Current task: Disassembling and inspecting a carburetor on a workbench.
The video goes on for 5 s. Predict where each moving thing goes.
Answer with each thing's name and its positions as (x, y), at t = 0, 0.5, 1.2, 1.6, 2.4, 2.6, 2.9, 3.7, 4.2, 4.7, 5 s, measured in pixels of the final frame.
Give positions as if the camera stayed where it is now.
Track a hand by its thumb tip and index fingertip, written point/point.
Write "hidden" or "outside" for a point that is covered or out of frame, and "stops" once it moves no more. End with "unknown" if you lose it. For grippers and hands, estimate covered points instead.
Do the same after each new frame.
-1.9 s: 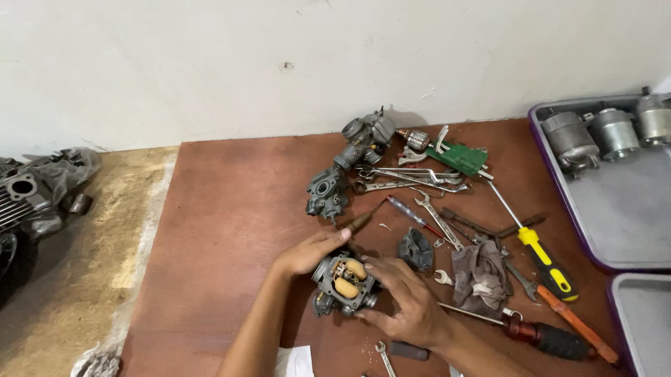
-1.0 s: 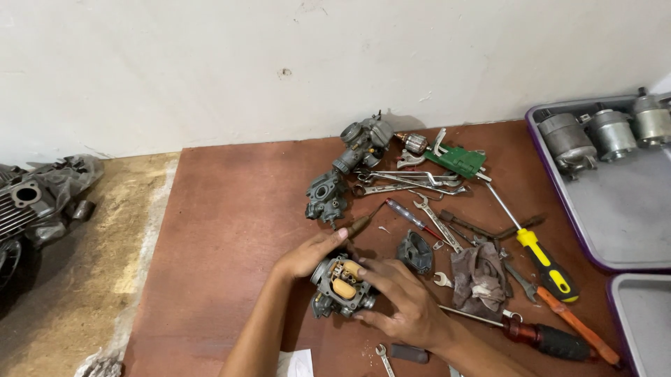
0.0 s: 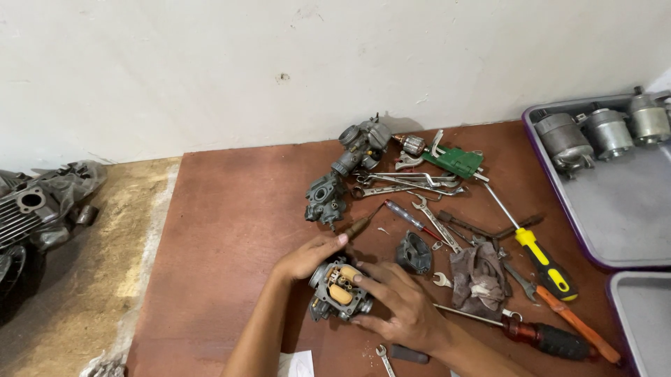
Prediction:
open carburetor with tan floats: (340, 290) (341, 291) (339, 291) (339, 298) (344, 299) (343, 300) (343, 299) (344, 300) (344, 301) (345, 302) (348, 306)
small clear screwdriver with red cap: (409, 219) (409, 219) (409, 219) (409, 219) (400, 216) (401, 216) (408, 206) (374, 271) (364, 272) (362, 287) (369, 293)
left hand: (343, 239)/(344, 265) (343, 241)/(341, 267) (336, 248)/(348, 262) (342, 263)/(352, 265) (349, 272)/(345, 274) (349, 271)/(344, 274) (349, 271)/(343, 273) (350, 268)/(345, 275) (350, 270)/(345, 277) (348, 269)/(347, 273) (349, 263)/(354, 266)
right hand: (352, 320)/(356, 277) (353, 322)/(367, 284) (350, 326)/(356, 276) (351, 335)/(355, 284) (410, 228)/(413, 216) (411, 228)/(413, 220) (409, 218)/(420, 209) (372, 291)/(379, 258) (367, 292)/(376, 242) (368, 283)/(353, 277) (389, 272)/(370, 280)

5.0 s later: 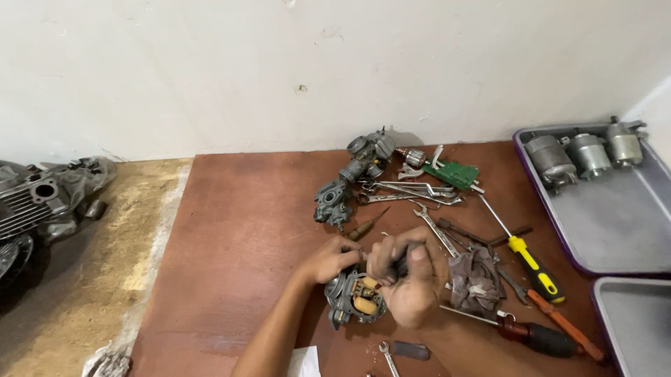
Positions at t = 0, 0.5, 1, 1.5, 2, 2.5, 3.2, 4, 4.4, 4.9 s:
small clear screwdriver with red cap: (396, 268) (416, 279) (417, 280) (418, 268) (425, 287) (413, 282) (413, 281) (393, 261) (389, 259) (386, 258)
left hand: (360, 258)/(362, 262) (357, 252)/(357, 264) (350, 256)/(349, 267) (354, 258)/(350, 271) (353, 258)/(347, 269) (355, 258)/(356, 269) (354, 259)/(351, 271) (351, 263)/(350, 273) (352, 263)/(346, 274) (351, 264)/(345, 276)
right hand: (415, 249)/(397, 257) (432, 269)/(418, 274) (431, 268)/(417, 281) (443, 245)/(425, 257) (438, 294)/(426, 281) (417, 285)/(402, 282) (410, 283)/(406, 281) (400, 259)/(390, 263) (394, 257)/(389, 260) (387, 258)/(382, 260)

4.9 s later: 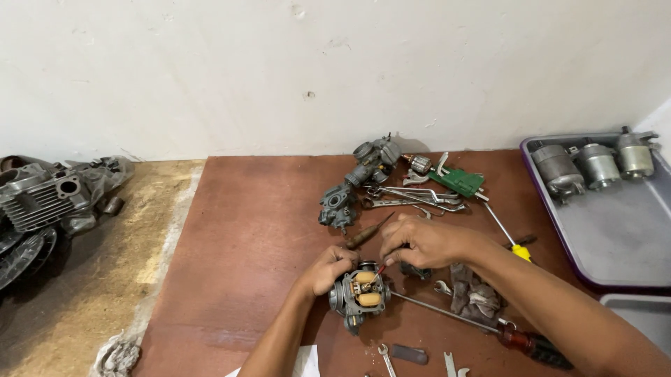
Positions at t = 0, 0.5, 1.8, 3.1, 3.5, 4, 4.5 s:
open carburetor with tan floats: (361, 293) (361, 295) (362, 296) (355, 294) (355, 292) (349, 290) (347, 289)
small clear screwdriver with red cap: (387, 263) hidden (416, 248) (426, 252) (423, 248) (432, 261) (433, 270)
left hand: (354, 268)/(347, 279) (359, 265)/(353, 275) (357, 264)/(355, 278) (350, 264)/(342, 274) (351, 257)/(350, 269) (333, 237)/(361, 260) (351, 263)/(354, 271)
right hand: (388, 263)/(383, 265) (388, 276)/(381, 275) (377, 287)/(390, 288) (377, 283)/(383, 281) (373, 273)/(384, 277) (367, 275)/(376, 277) (375, 274)/(378, 279)

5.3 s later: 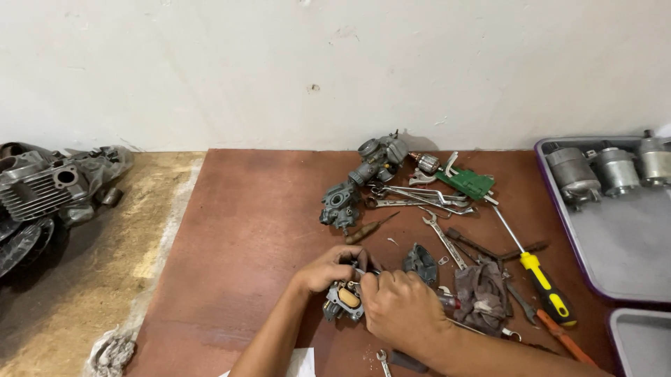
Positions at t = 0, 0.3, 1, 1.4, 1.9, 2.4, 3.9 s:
small clear screwdriver with red cap: (445, 301) (441, 280) (414, 235) (396, 216) (356, 208) (388, 249) hidden
right hand: (381, 287)/(382, 293) (376, 276)/(381, 285) (362, 275)/(377, 274) (364, 281)/(369, 266) (349, 256)/(345, 249) (360, 294)/(361, 289) (367, 294)/(352, 293)

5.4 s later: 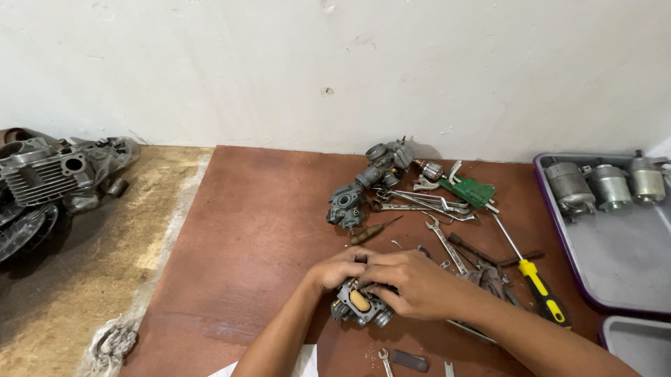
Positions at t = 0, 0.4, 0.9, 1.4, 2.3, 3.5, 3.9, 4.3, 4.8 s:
small clear screwdriver with red cap: hidden hidden (411, 256) (413, 255) hidden hidden hidden (442, 327) (432, 330)
left hand: (363, 275)/(383, 273) (367, 276)/(370, 276) (369, 276)/(371, 278) (369, 275)/(372, 276) (365, 275)/(379, 276) (366, 274)/(364, 274) (368, 269)/(366, 274) (368, 269)/(366, 275) (372, 265)/(365, 271)
right hand: (380, 291)/(364, 287) (380, 290)/(367, 285) (388, 270)/(382, 264) (393, 261)/(381, 259) (382, 287)/(372, 284) (406, 341)/(403, 336) (399, 359)/(394, 350) (396, 358)/(396, 352) (383, 358)/(383, 350)

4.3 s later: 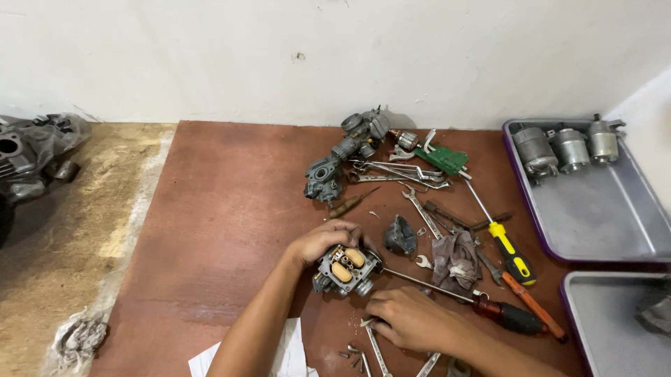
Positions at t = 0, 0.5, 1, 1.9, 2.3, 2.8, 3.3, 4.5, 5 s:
small clear screwdriver with red cap: (424, 293) (414, 297) (396, 306) (414, 298) (425, 319) (485, 320) hidden hidden hidden
left hand: (350, 243)/(348, 249) (353, 238)/(346, 245) (350, 237)/(345, 245) (352, 238)/(352, 247) (352, 239)/(362, 247) (352, 237)/(364, 244) (348, 239)/(353, 245) (351, 239)/(364, 237) (350, 237)/(361, 238)
right hand: (381, 326)/(380, 321) (368, 328)/(367, 320) (396, 316)/(394, 312) (386, 309)/(379, 296) (389, 346)/(393, 334) (436, 349)/(432, 351) (453, 334)/(450, 333) (360, 263)/(355, 258) (361, 264)/(352, 257)

